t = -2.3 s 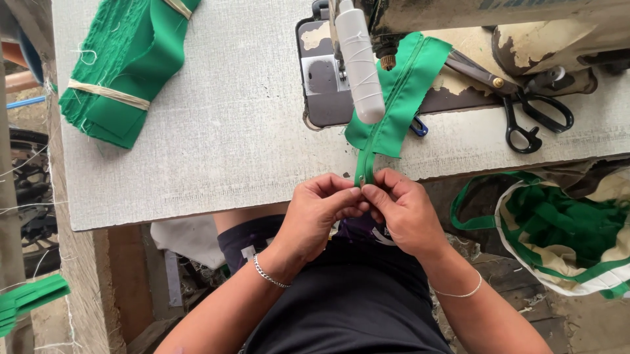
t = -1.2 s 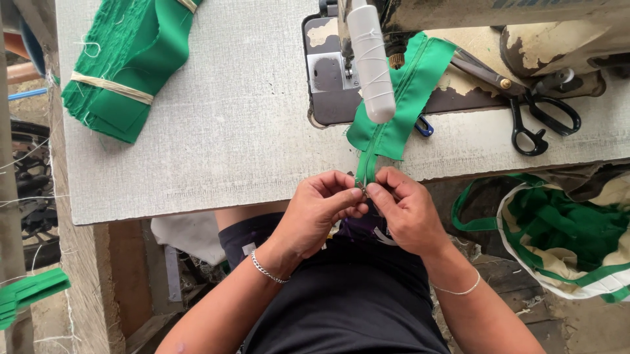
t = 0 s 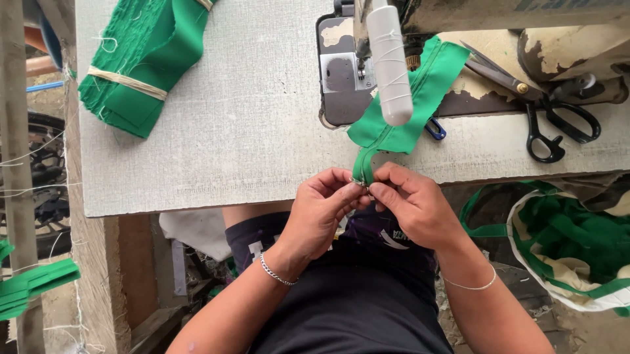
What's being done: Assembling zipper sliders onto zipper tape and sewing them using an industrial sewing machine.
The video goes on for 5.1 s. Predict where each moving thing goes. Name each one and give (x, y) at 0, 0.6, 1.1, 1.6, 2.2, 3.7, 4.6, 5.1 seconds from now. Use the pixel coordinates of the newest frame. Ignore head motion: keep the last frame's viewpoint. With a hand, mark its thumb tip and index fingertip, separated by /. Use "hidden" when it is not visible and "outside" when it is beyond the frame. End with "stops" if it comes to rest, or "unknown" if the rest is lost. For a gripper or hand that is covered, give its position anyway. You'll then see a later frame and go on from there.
green fabric panel with zipper tape: (409, 98) (411, 99) (419, 81) (435, 62) (435, 59) (437, 56) stops
left hand: (360, 184)/(359, 182) (364, 189)/(363, 184) (383, 131)/(375, 136) (391, 82)/(381, 97) (390, 73)/(368, 86) (390, 83)/(389, 87) (394, 79)/(394, 86) (386, 81)/(384, 91)
right hand: (374, 183)/(368, 194) (369, 176)/(366, 191) (385, 130)/(384, 139) (393, 80)/(387, 92) (394, 71)/(399, 95) (395, 85)/(384, 97) (394, 78)/(388, 86) (394, 75)/(388, 87)

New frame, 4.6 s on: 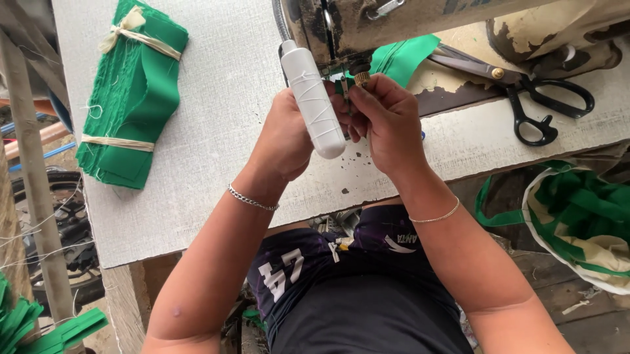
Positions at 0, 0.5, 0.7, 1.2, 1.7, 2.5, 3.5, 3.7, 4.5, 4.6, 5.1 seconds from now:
green fabric panel with zipper tape: (390, 65) (391, 63) (390, 64) (390, 63) (387, 71) (368, 95) (372, 95) (372, 97) (385, 97) (389, 97) (386, 105)
small metal zipper slider: hidden hidden hidden hidden hidden (354, 160) (357, 170) (359, 166) (431, 185) (437, 188) (429, 189)
left hand: (349, 98)/(352, 103) (343, 100)/(345, 109) (355, 114)/(356, 122) (338, 99)/(341, 101) (342, 107)/(334, 102) (331, 175)/(346, 159) (338, 146)/(331, 141) (341, 152)/(341, 145) (419, 168)/(412, 156) (424, 168)/(417, 157) (421, 174)/(411, 163)
right hand: (356, 92)/(353, 100) (356, 90)/(354, 101) (352, 94)/(353, 106) (358, 89)/(349, 98) (348, 108)/(343, 105) (356, 147)/(352, 145) (359, 170)/(355, 171) (363, 168)/(361, 169) (435, 184)/(433, 182) (440, 183)/(437, 184) (437, 184)/(435, 187)

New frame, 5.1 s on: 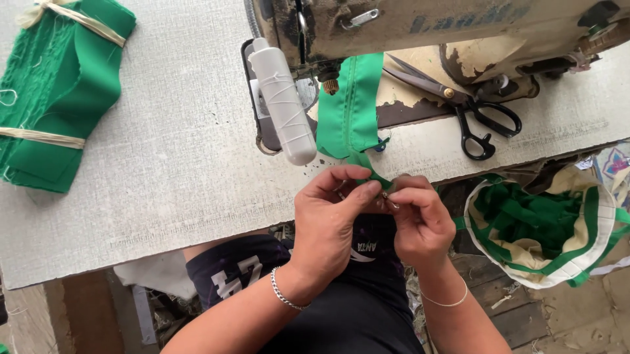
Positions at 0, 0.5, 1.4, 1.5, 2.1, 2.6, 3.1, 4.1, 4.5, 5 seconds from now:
green fabric panel with zipper tape: (349, 116) (346, 115) (341, 115) (341, 116) (344, 116) (341, 117) (290, 116) stops
small metal zipper slider: (388, 200) (384, 200) (377, 198) (377, 198) (378, 198) hidden hidden hidden (248, 178) (253, 184)
left hand: (381, 184)/(372, 174) (366, 184)/(358, 174) (361, 185)/(354, 178) (361, 186)/(355, 177) (369, 192)/(363, 181) (369, 198)/(361, 180) (296, 175)/(289, 157) (258, 175)/(244, 162) (242, 181)/(242, 172) (248, 192)/(243, 180)
right hand: (395, 194)/(393, 197) (388, 197)/(387, 201) (385, 211)/(374, 211) (385, 211)/(372, 210) (388, 212)/(377, 213) (378, 209)/(365, 212) (303, 174)/(298, 172) (274, 161)/(270, 166) (271, 165)/(269, 173) (264, 174)/(262, 179)

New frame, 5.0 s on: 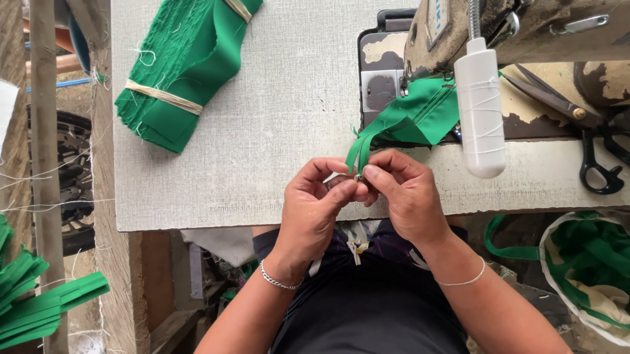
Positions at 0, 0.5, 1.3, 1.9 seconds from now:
left hand: (354, 184)/(347, 171) (349, 180)/(335, 171) (357, 183)/(341, 172) (357, 187)/(340, 176)
right hand: (369, 168)/(365, 173) (364, 178)/(360, 181) (370, 175)/(364, 183) (369, 181)/(372, 190)

